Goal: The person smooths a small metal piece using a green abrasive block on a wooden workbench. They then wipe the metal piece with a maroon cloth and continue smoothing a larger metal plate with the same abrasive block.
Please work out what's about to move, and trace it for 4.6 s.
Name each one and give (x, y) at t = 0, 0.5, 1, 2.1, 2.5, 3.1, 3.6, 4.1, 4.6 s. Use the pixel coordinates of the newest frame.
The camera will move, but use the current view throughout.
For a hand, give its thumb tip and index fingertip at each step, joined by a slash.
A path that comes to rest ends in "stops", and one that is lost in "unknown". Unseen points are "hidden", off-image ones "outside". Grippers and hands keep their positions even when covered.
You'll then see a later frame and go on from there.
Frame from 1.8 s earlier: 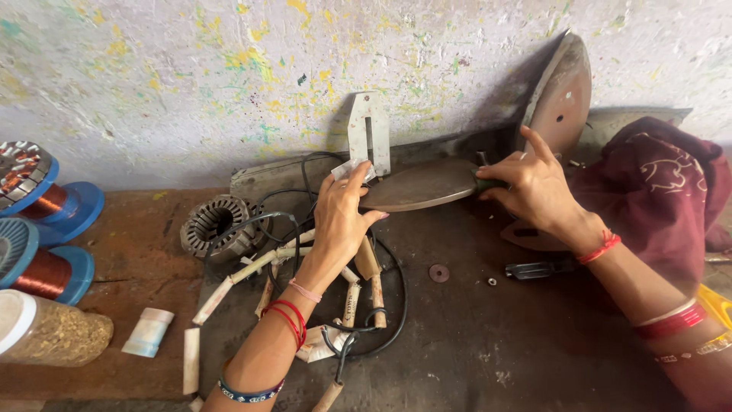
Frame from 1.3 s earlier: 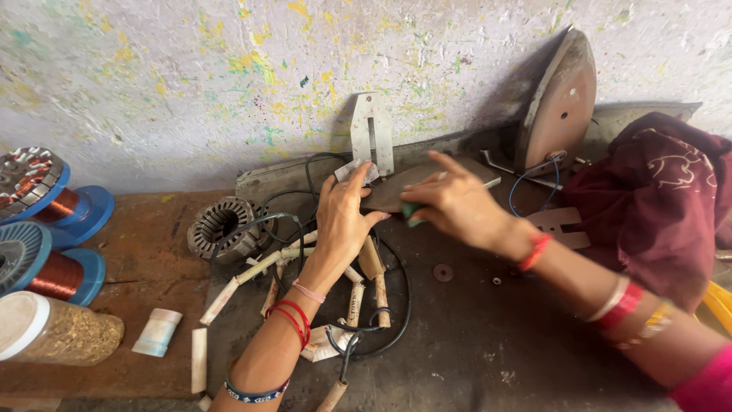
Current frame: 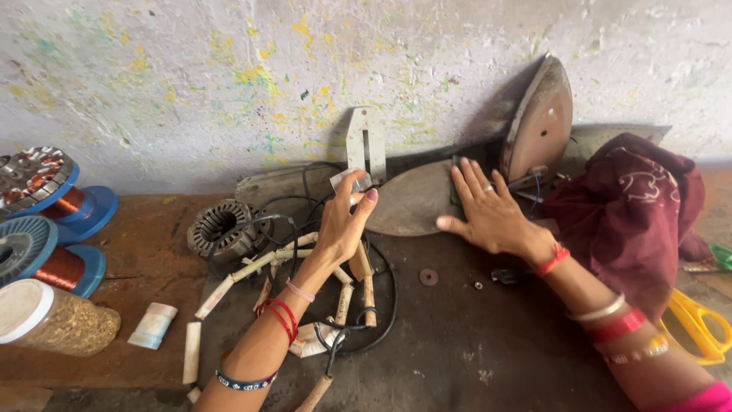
grey metal iron soleplate: (421, 199) (423, 195) (409, 208) (405, 176) (397, 175) (422, 168) (420, 173) (434, 191) (417, 202)
green abrasive block: (459, 181) (456, 175) (449, 178) (449, 171) (454, 169) (462, 166) (413, 181) (412, 189) (414, 192)
left hand: (373, 191)/(361, 173) (375, 192)/(363, 174) (381, 203)/(366, 169) (395, 213)/(377, 170) (396, 219)/(380, 171) (393, 203)/(375, 165) (407, 218)/(394, 170) (432, 226)/(417, 188) (394, 214)/(415, 193)
right hand: (432, 221)/(455, 161) (433, 220)/(450, 161) (425, 217)/(443, 164) (418, 223)/(442, 161) (424, 216)/(440, 158) (434, 207)/(458, 152) (398, 230)/(408, 166) (454, 191)/(446, 154) (418, 230)/(420, 186)

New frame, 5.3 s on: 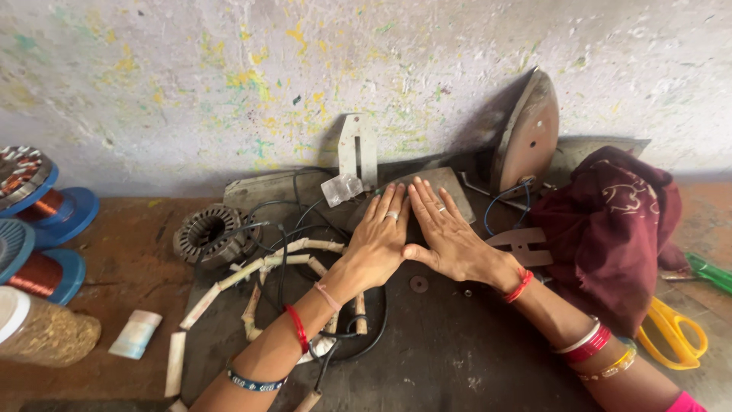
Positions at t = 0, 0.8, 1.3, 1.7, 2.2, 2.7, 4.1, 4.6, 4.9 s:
green abrasive block: (404, 203) (404, 203) hidden hidden hidden hidden (386, 225) (446, 206) (388, 227)
left hand: (403, 245)/(401, 196) (430, 263)/(407, 196) (421, 239)/(400, 181) (448, 294)/(421, 221) (452, 257)/(431, 194) (429, 264)/(394, 194) (422, 296)/(384, 224) (476, 274)/(441, 206) (427, 296)/(388, 227)
right hand: (404, 254)/(415, 188) (400, 252)/(413, 194) (389, 229)/(399, 183) (415, 283)/(423, 224) (423, 235)/(433, 194) (394, 238)/(399, 191) (387, 283)/(394, 224) (451, 260)/(447, 215) (394, 284)/(398, 227)

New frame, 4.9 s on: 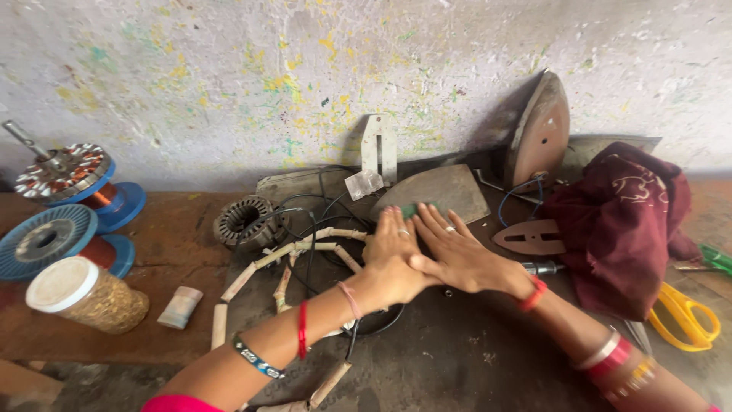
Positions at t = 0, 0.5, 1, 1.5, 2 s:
green abrasive block: (408, 214) (462, 199) (394, 209) (460, 207) (412, 202)
left hand: (442, 277)/(408, 215) (492, 259)/(461, 199) (431, 269)/(394, 210) (495, 275)/(457, 210) (447, 268)/(411, 206)
right hand: (413, 263)/(417, 216) (467, 247)/(467, 202) (397, 258)/(403, 209) (462, 252)/(467, 213) (417, 251)/(423, 205)

